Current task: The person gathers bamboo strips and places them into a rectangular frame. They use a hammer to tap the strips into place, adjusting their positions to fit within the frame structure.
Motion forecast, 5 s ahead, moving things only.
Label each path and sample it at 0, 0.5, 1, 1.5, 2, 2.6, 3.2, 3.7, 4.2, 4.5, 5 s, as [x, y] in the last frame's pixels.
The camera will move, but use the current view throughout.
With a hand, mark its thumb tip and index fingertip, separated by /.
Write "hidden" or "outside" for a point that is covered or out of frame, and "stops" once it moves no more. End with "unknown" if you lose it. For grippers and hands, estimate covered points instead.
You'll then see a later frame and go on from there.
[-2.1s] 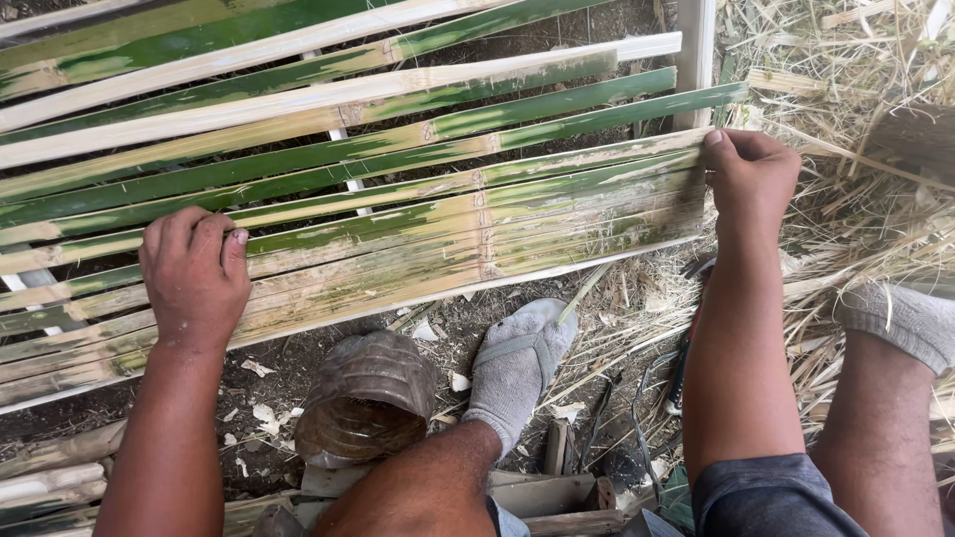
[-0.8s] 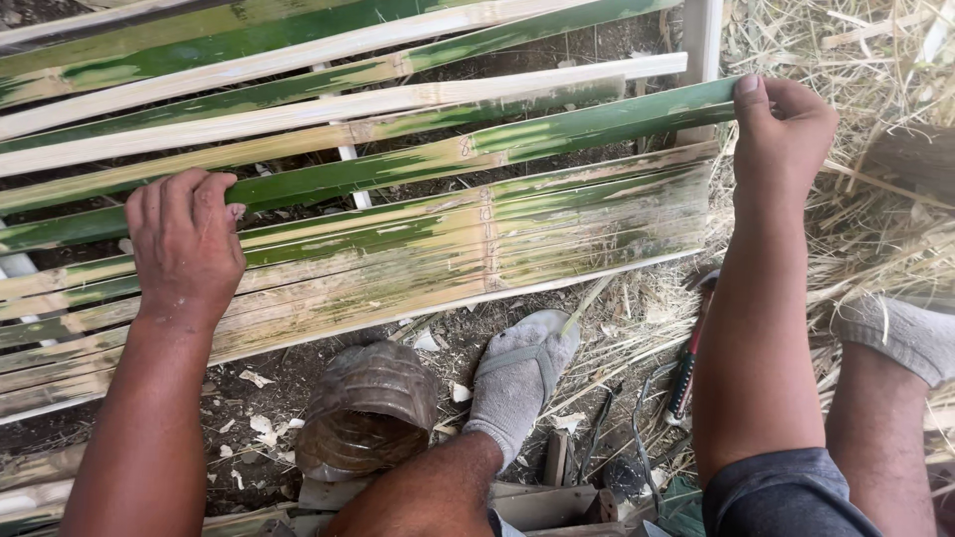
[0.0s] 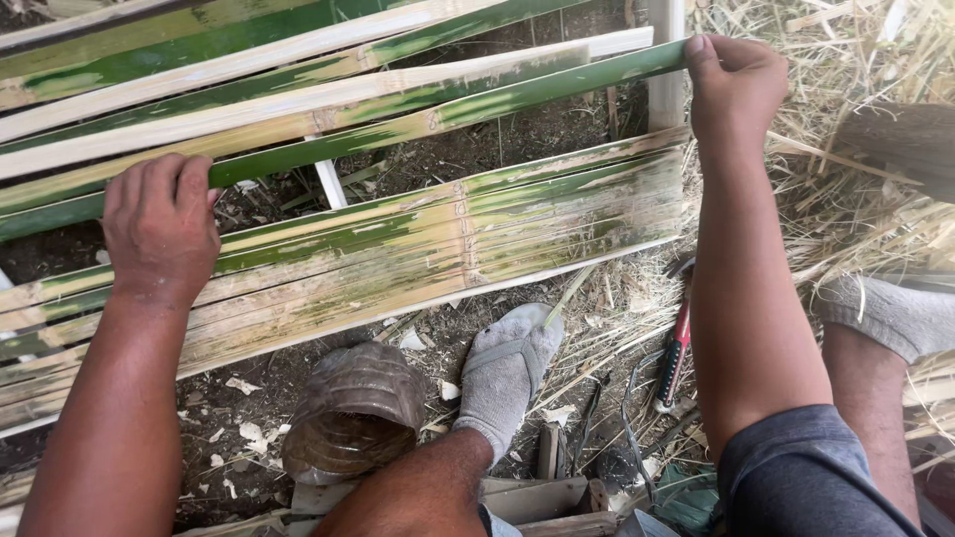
red-handled claw hammer: [679, 331] [679, 331] [679, 331] [679, 331] [794, 413] [683, 293] [669, 298] [659, 283] [656, 265] [649, 264] [618, 293]
brown plastic nail container: [355, 410] [355, 410] [355, 410] [357, 377] [384, 417] [369, 410] stops
narrow green bamboo strip: [366, 137] [317, 110] stops
wide green bamboo strip: [355, 140] [386, 189] [366, 174] [361, 169] [355, 163] stops
left hand: [208, 190]/[201, 177] [250, 238]/[239, 216] [342, 347]/[334, 324] [403, 352]/[397, 349] [422, 349]/[412, 344] [424, 361]/[415, 352] [666, 198]/[679, 192] [672, 201]/[676, 198] [669, 201]/[674, 198] [660, 197]/[664, 194] [654, 192]/[666, 188]
right hand: [701, 41]/[705, 42] [687, 107]/[689, 107] [691, 102]/[711, 88] [942, 293]/outside outside [665, 338]/[684, 326] [662, 344]/[683, 340] [662, 345]/[649, 350] [656, 330]/[647, 331] [657, 320]/[639, 329] [631, 337]/[619, 344]

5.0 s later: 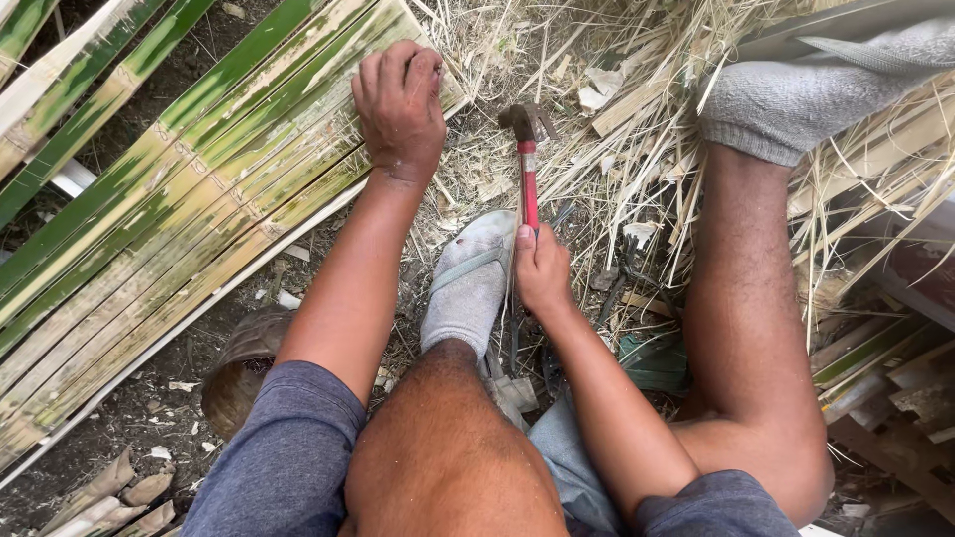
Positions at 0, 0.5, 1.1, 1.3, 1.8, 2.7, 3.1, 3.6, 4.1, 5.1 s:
red-handled claw hammer: [528, 176] [545, 170] [540, 153] [551, 156] [530, 148] [595, 171] [524, 135] [490, 114] [432, 219] [488, 168]
brown plastic nail container: [242, 373] [242, 373] [242, 373] [242, 373] [242, 373] [242, 373] [242, 373] [242, 373] [286, 363] [318, 298]
left hand: [438, 51]/[441, 40] [423, 73]/[414, 39] [420, 68]/[400, 26] [423, 66]/[407, 29] [426, 77]/[416, 43] [426, 66]/[422, 46] [426, 54]/[425, 49] [346, 222]/[320, 182] [361, 316]/[350, 316] [352, 291]/[346, 283]
right hand: [521, 222]/[524, 232] [531, 223]/[529, 235] [527, 224]/[529, 232] [533, 222]/[535, 232] [524, 219]/[525, 223] [513, 218]/[505, 212] [497, 187]/[499, 182] [478, 177]/[489, 192] [454, 271]/[470, 267] [489, 238]/[499, 247]

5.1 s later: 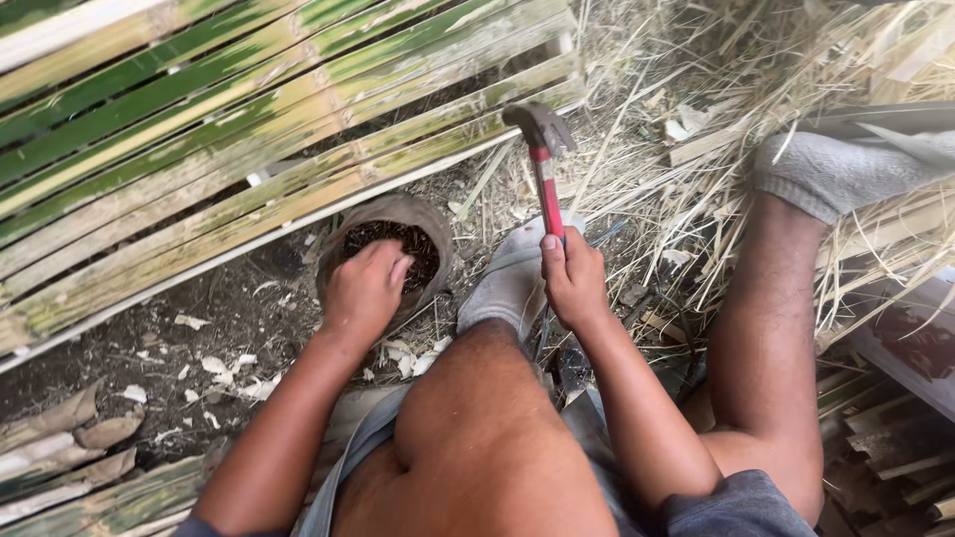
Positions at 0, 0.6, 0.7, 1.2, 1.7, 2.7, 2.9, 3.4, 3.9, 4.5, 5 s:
red-handled claw hammer: [545, 176] [605, 121] [603, 121] [598, 111] [605, 115] [593, 141] [595, 123] [677, 175] [584, 107] [594, 111] [601, 119]
brown plastic nail container: [385, 257] [370, 243] stops
left hand: [406, 260]/[399, 251] [538, 101]/[544, 80] [536, 91]/[543, 68] [556, 24]/[557, 15] [561, 18]/[557, 13] [515, 58]/[515, 32] [512, 62]/[515, 38] [516, 66]/[520, 40] [523, 55]/[529, 28] [501, 114]/[500, 85] [404, 258]/[411, 242]
right hand: [550, 237]/[551, 248] [595, 186]/[589, 205] [595, 188]/[589, 204] [592, 181]/[587, 196] [583, 173]/[577, 182] [578, 201]/[565, 217] [583, 195]/[574, 208] [616, 211]/[595, 205] [582, 172]/[577, 178] [577, 178]/[574, 192] [582, 176]/[596, 182]

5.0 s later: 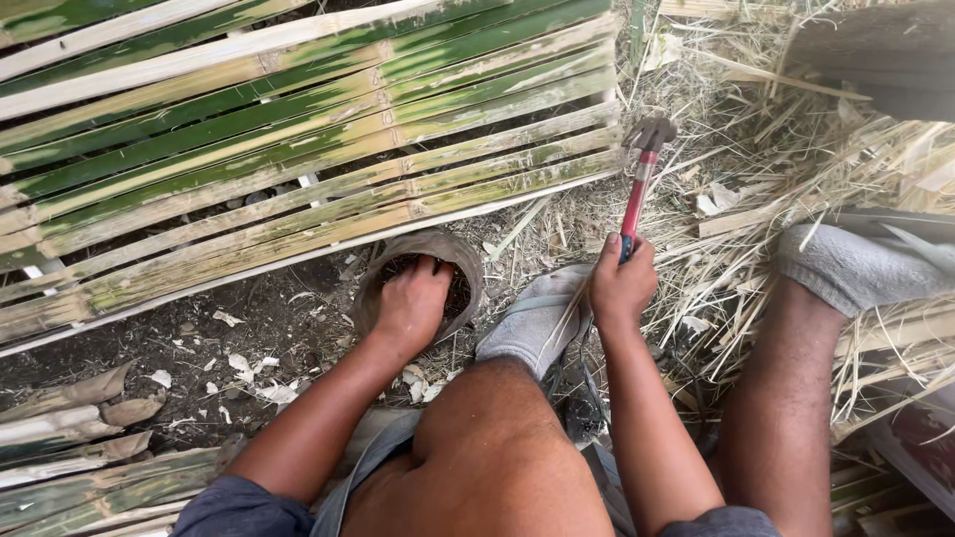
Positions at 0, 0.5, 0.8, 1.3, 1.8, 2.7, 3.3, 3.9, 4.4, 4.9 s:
red-handled claw hammer: [639, 186] [627, 164] [618, 179] [633, 174] [633, 135] [623, 206] [628, 143] [642, 182] [634, 142] [554, 210]
left hand: [434, 290]/[443, 276] [439, 288]/[435, 282] [471, 267]/[470, 252] [609, 73]/[612, 64] [608, 71]/[605, 65] [568, 95]/[573, 67] [575, 97]/[574, 74] [578, 98]/[580, 73] [564, 93]/[580, 73] [436, 292]/[441, 262]
right hand: [614, 236]/[626, 243] [600, 226]/[601, 230] [597, 242]/[597, 246] [613, 236]/[610, 242] [613, 208]/[609, 220] [602, 263]/[592, 276] [609, 211]/[604, 221] [617, 220]/[613, 213] [613, 198]/[610, 208] [555, 268]/[555, 278]

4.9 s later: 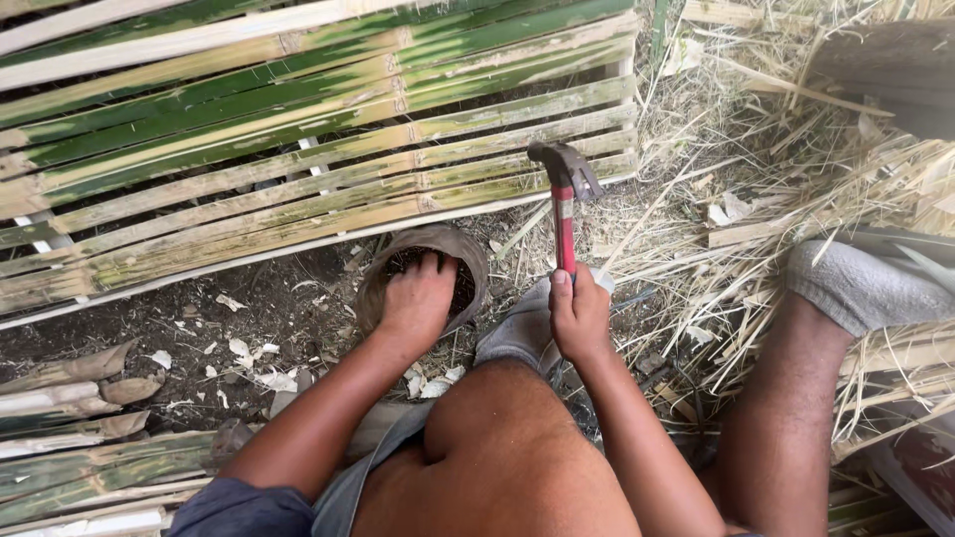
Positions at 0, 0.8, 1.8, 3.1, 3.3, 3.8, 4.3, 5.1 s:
red-handled claw hammer: [563, 212] [635, 172] [656, 156] [633, 199] [641, 193] [668, 141] [649, 110] [687, 112]
mottled green and tan bamboo strip: [328, 112] [328, 112] [328, 112] [334, 102] [334, 101] [336, 108] [338, 105] [345, 102]
left hand: [439, 288]/[447, 258] [464, 289]/[474, 284] [631, 48]/[639, 33] [589, 66]/[602, 37] [593, 69]/[598, 45] [598, 69]/[605, 48] [598, 69]/[605, 47] [592, 85]/[612, 18]
right hand: [560, 271]/[560, 280] [612, 233]/[599, 247] [631, 218]/[620, 234] [609, 255]/[595, 269] [615, 248]/[601, 263] [630, 202]/[622, 207] [621, 182]/[614, 193] [646, 177]/[637, 185]

